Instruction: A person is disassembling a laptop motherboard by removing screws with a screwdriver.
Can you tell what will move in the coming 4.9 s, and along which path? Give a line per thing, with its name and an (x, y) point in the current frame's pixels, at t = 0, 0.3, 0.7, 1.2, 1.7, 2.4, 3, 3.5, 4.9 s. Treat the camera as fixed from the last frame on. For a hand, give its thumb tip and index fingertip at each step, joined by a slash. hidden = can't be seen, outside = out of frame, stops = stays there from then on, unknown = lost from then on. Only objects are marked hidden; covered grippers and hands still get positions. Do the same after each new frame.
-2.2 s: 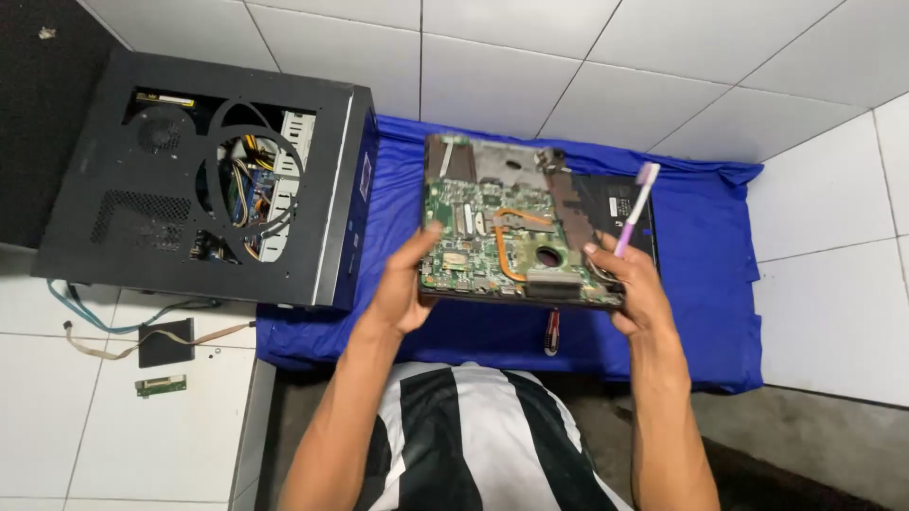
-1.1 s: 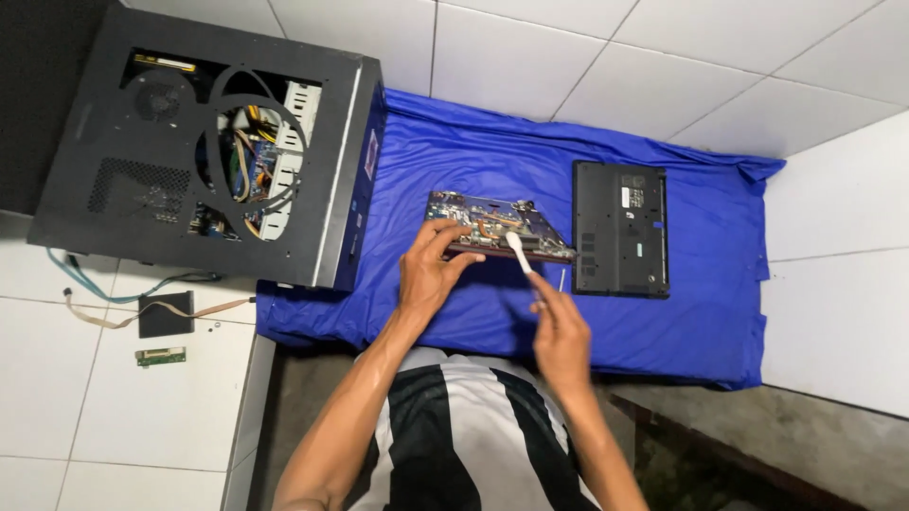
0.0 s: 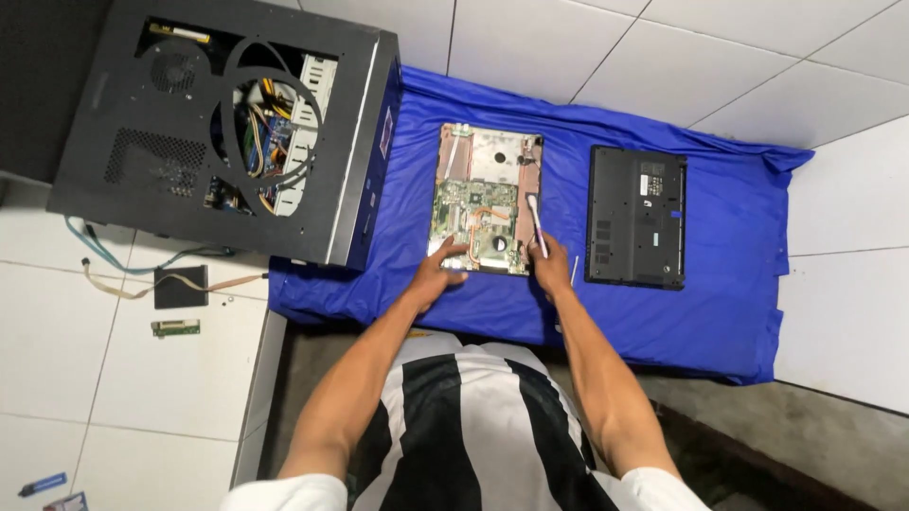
purple and white toothbrush: (537, 227) (517, 272) (515, 270) (504, 269) (531, 278) (491, 264) (476, 259) (457, 258) (497, 252)
left hand: (467, 278)/(466, 246) (437, 289)/(443, 255) (443, 300)/(443, 254) (443, 307)/(443, 255) (438, 305)/(443, 255) (434, 304)/(441, 255) (432, 304)/(442, 255) (429, 297)/(433, 258) (410, 211)/(437, 207)
right hand: (532, 245)/(539, 232) (535, 284)/(525, 272) (538, 279)/(528, 273) (519, 273)/(509, 268) (546, 283)/(535, 276) (501, 271)/(492, 261) (491, 267)/(484, 258) (475, 264)/(468, 258) (497, 257)/(490, 248)

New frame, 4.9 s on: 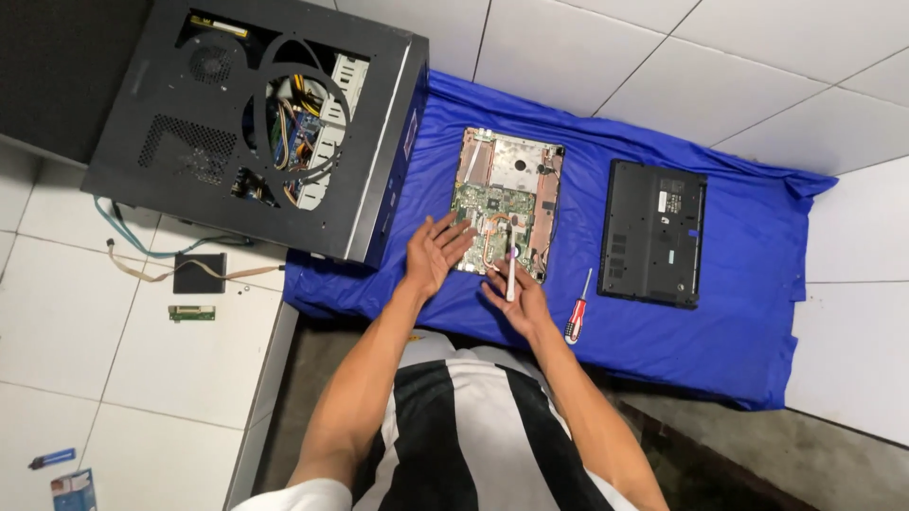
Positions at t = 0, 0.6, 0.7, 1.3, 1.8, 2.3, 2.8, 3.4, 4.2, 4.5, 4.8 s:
purple and white toothbrush: (511, 261) (497, 241) (493, 243) (500, 250) (544, 243) (532, 245) (533, 238) (536, 229) (533, 229) (524, 237) (516, 250)
left hand: (429, 215)/(455, 213) (458, 306)/(453, 260) (459, 306)/(453, 260) (423, 235)/(442, 245) (462, 297)/(460, 267) (469, 301)/(471, 263) stops
right hand: (511, 266)/(504, 257) (509, 253)/(505, 245) (504, 253)/(501, 246) (510, 266)/(508, 257) (555, 255)/(554, 251) (530, 259)/(535, 258) (532, 247)/(537, 246) (542, 248)/(541, 238) (545, 241)/(539, 232) (540, 250)/(533, 243) (521, 257)/(515, 251)

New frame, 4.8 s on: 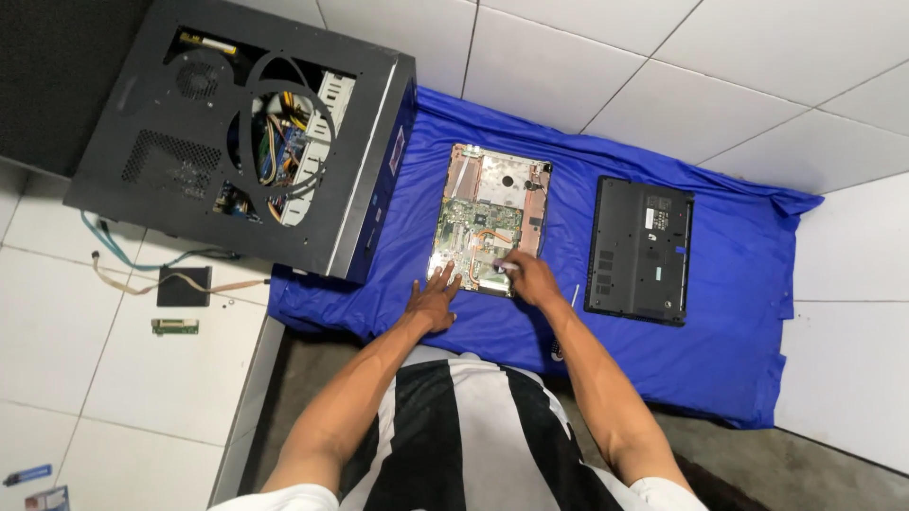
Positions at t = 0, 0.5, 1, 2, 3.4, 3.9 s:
purple and white toothbrush: (503, 265) (492, 254) (475, 253) (482, 246) (492, 220) (480, 273)
right hand: (508, 273)/(502, 266) (510, 260)/(504, 255) (474, 289)/(477, 271) (505, 248)/(496, 245) (513, 234)/(502, 225) (499, 283)/(486, 272)

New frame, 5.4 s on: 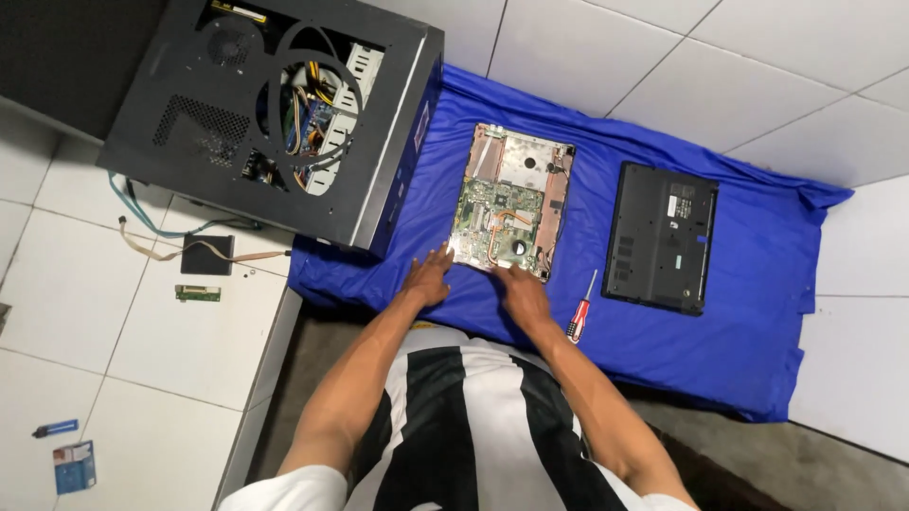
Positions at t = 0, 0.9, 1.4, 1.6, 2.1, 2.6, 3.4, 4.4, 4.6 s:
purple and white toothbrush: (486, 268) (502, 272) (563, 278) (554, 282) (549, 273) (539, 292) (534, 301) (531, 280) (541, 287)
left hand: (448, 288)/(452, 252) (457, 295)/(471, 254) (455, 296)/(470, 253) (466, 301)/(473, 255) (474, 305)/(493, 262) stops
right hand: (511, 294)/(494, 273) (526, 300)/(513, 281) (583, 301)/(575, 288) (567, 300)/(560, 289) (548, 300)/(550, 290) (534, 317)/(541, 308) (532, 328)/(539, 322) (554, 286)/(553, 284) (558, 295)/(561, 296)

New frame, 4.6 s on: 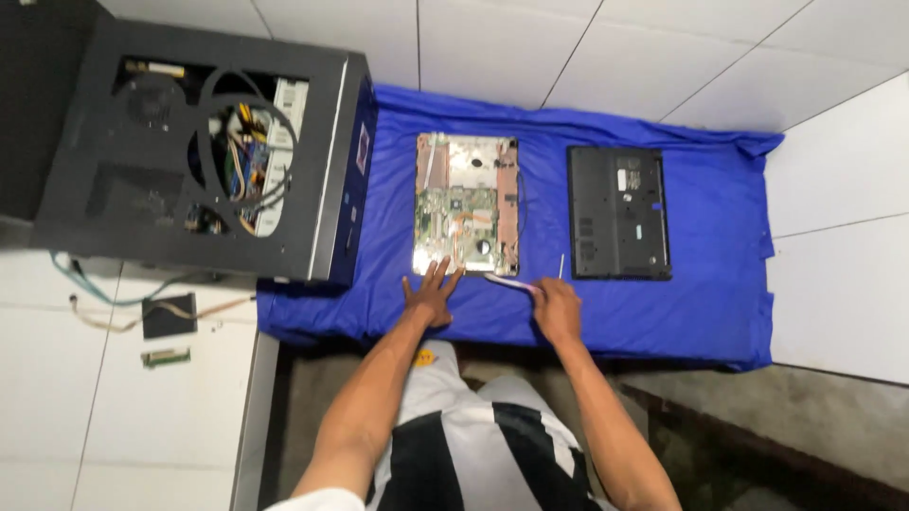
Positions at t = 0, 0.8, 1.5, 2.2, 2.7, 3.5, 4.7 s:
purple and white toothbrush: (514, 284) (489, 269) (481, 238) (506, 238) (498, 239) (500, 234) (472, 222)
left hand: (450, 318)/(459, 271) (450, 314)/(459, 269) (442, 304)/(434, 262) stops
right hand: (532, 288)/(535, 288) (502, 270)/(503, 267) (500, 255)/(490, 243) (513, 257)/(511, 248) (499, 251)/(501, 245) (507, 258)/(506, 251) (492, 233)/(483, 227)

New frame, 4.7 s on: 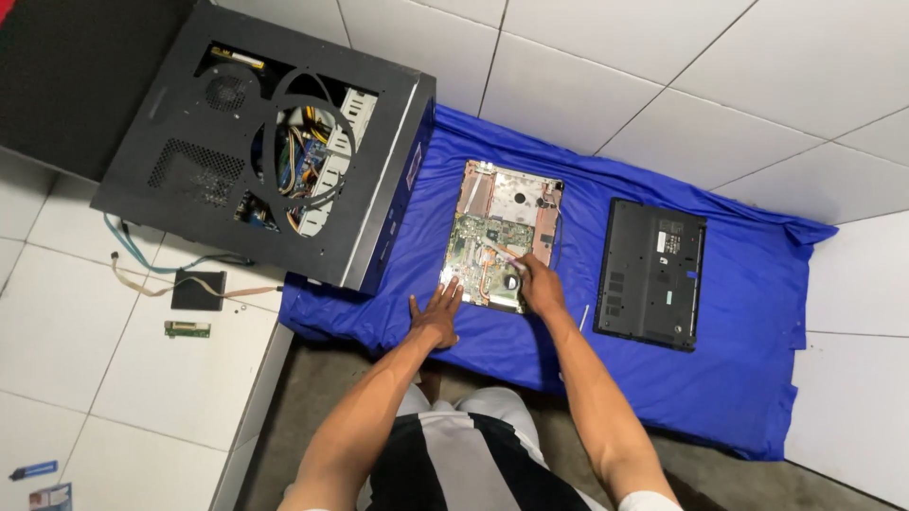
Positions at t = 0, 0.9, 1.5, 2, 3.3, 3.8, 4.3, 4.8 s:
purple and white toothbrush: (506, 255) (470, 299) (479, 309) (500, 318) (528, 330) (528, 331) (532, 336) (539, 321)
left hand: (456, 339)/(459, 289) (449, 329)/(446, 290) (444, 340)/(442, 300) (449, 337)/(454, 294) stops
right hand: (523, 271)/(515, 262) (486, 315)/(481, 307) (494, 322)/(487, 314) (520, 333)/(514, 327) (524, 352)/(526, 346) (524, 356)/(528, 348) (535, 357)/(535, 347) (543, 348)/(542, 338)

